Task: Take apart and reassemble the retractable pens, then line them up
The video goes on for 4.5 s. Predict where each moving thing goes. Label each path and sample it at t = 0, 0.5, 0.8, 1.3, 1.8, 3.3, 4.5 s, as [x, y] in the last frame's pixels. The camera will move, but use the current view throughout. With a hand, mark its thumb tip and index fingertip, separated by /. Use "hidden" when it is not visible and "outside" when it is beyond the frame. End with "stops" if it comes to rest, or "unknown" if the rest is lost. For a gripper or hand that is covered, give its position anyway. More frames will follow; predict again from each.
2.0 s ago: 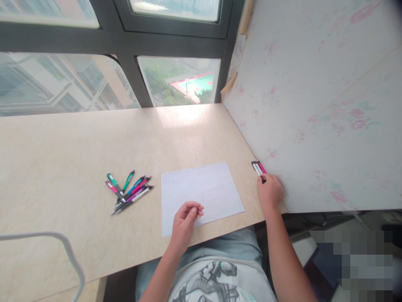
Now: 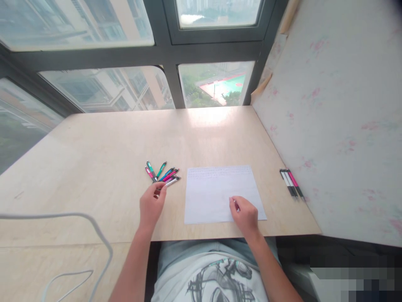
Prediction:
white retractable pen barrel: [170, 182] [171, 183] [173, 186] [176, 184] [206, 194] [205, 201] [206, 203]
left hand: [167, 188]/[167, 186] [168, 189]/[169, 184] [171, 188]/[172, 184] [176, 191]/[176, 185] [210, 197]/[208, 190] [215, 202]/[217, 200] [213, 203]/[216, 203]
right hand: [233, 199]/[231, 203] [235, 200]/[232, 204] [234, 199]/[232, 204] [234, 199]/[232, 203] [221, 203]/[216, 214] [230, 200]/[227, 214] [228, 208]/[225, 212]

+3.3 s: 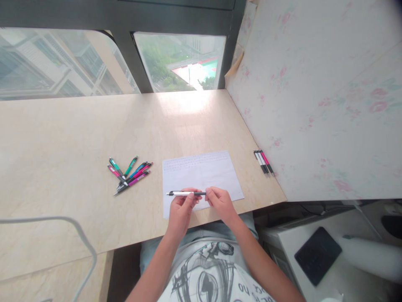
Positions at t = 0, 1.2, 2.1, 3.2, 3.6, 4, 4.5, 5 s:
black rubber grip sleeve: [200, 194] [196, 200] [196, 192] [180, 197] [180, 198] [186, 197] [201, 188] [190, 174]
left hand: [193, 194]/[195, 191] [192, 195]/[195, 194] [192, 193]/[196, 190] [184, 194]/[188, 191] [185, 194]/[188, 192] [189, 196]/[189, 193] [185, 195]/[186, 192] [185, 195]/[187, 192]
right hand: [208, 188]/[207, 203] [207, 197]/[205, 201] [209, 189]/[208, 194] [191, 172]/[188, 172] [200, 179]/[196, 186] [201, 193]/[199, 191] [214, 186]/[212, 183] [202, 176]/[200, 176]

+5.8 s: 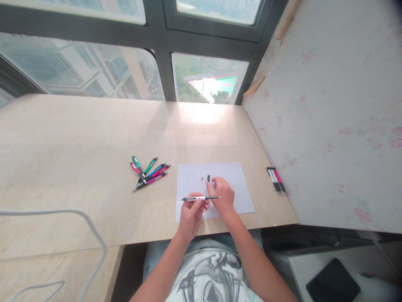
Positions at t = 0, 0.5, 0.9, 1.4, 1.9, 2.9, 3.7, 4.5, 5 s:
right hand: [209, 183]/[212, 184] [207, 181]/[210, 185] [218, 184]/[217, 188] [233, 187]/[223, 195] [218, 197]/[220, 210] [214, 177]/[217, 181] [216, 177]/[213, 188] [218, 203]/[216, 201] [218, 202]/[217, 196]

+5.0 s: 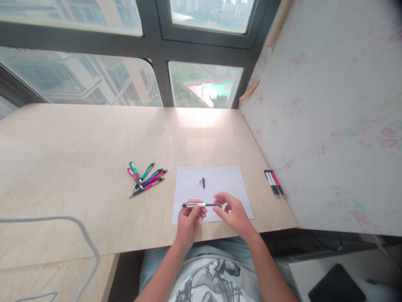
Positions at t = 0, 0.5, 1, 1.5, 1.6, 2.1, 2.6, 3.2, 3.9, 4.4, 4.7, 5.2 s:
black pen front tube: [212, 205] [211, 204] [210, 206] [211, 203] [217, 202] [214, 202] [218, 192] [209, 185] [207, 183] stops
right hand: [215, 206]/[214, 201] [216, 206]/[214, 207] [215, 205]/[213, 209] [216, 203]/[213, 203] [218, 204]/[214, 203] [223, 202]/[219, 202] [224, 195]/[221, 193] [213, 190]/[211, 188] [213, 185]/[209, 188] [215, 204]/[214, 207] [218, 204]/[215, 205] [220, 206]/[214, 204]

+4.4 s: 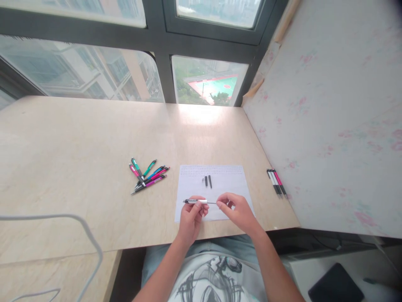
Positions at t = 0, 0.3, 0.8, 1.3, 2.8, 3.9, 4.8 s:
thin ink refill: [212, 203] [215, 202] [216, 202] [215, 201] [219, 205] [216, 183] [215, 182]
left hand: [201, 202]/[204, 200] [204, 203]/[207, 201] [204, 202]/[205, 200] [202, 201]/[204, 199] [206, 204]/[207, 201] [203, 202]/[204, 203] [210, 201]/[208, 202]
right hand: [218, 203]/[217, 206] [222, 203]/[219, 204] [224, 204]/[218, 203] [230, 193]/[226, 192] [225, 207]/[219, 209] [218, 194]/[215, 196] [214, 201]/[210, 201]

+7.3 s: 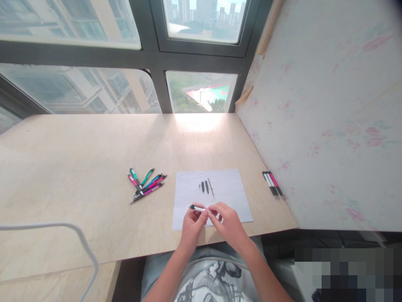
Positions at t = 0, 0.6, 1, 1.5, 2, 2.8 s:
white retractable pen barrel: [199, 209] [220, 189] [218, 185] stops
left hand: [208, 211]/[205, 210] [214, 224]/[218, 220] [216, 224]/[221, 224] [202, 214]/[205, 216] [210, 217]/[211, 225] [208, 218]/[210, 215]
right hand: [210, 214]/[206, 214] [224, 197]/[223, 200] [221, 192]/[222, 197] [226, 205]/[224, 214] [216, 216]/[219, 228] [224, 193]/[224, 190]

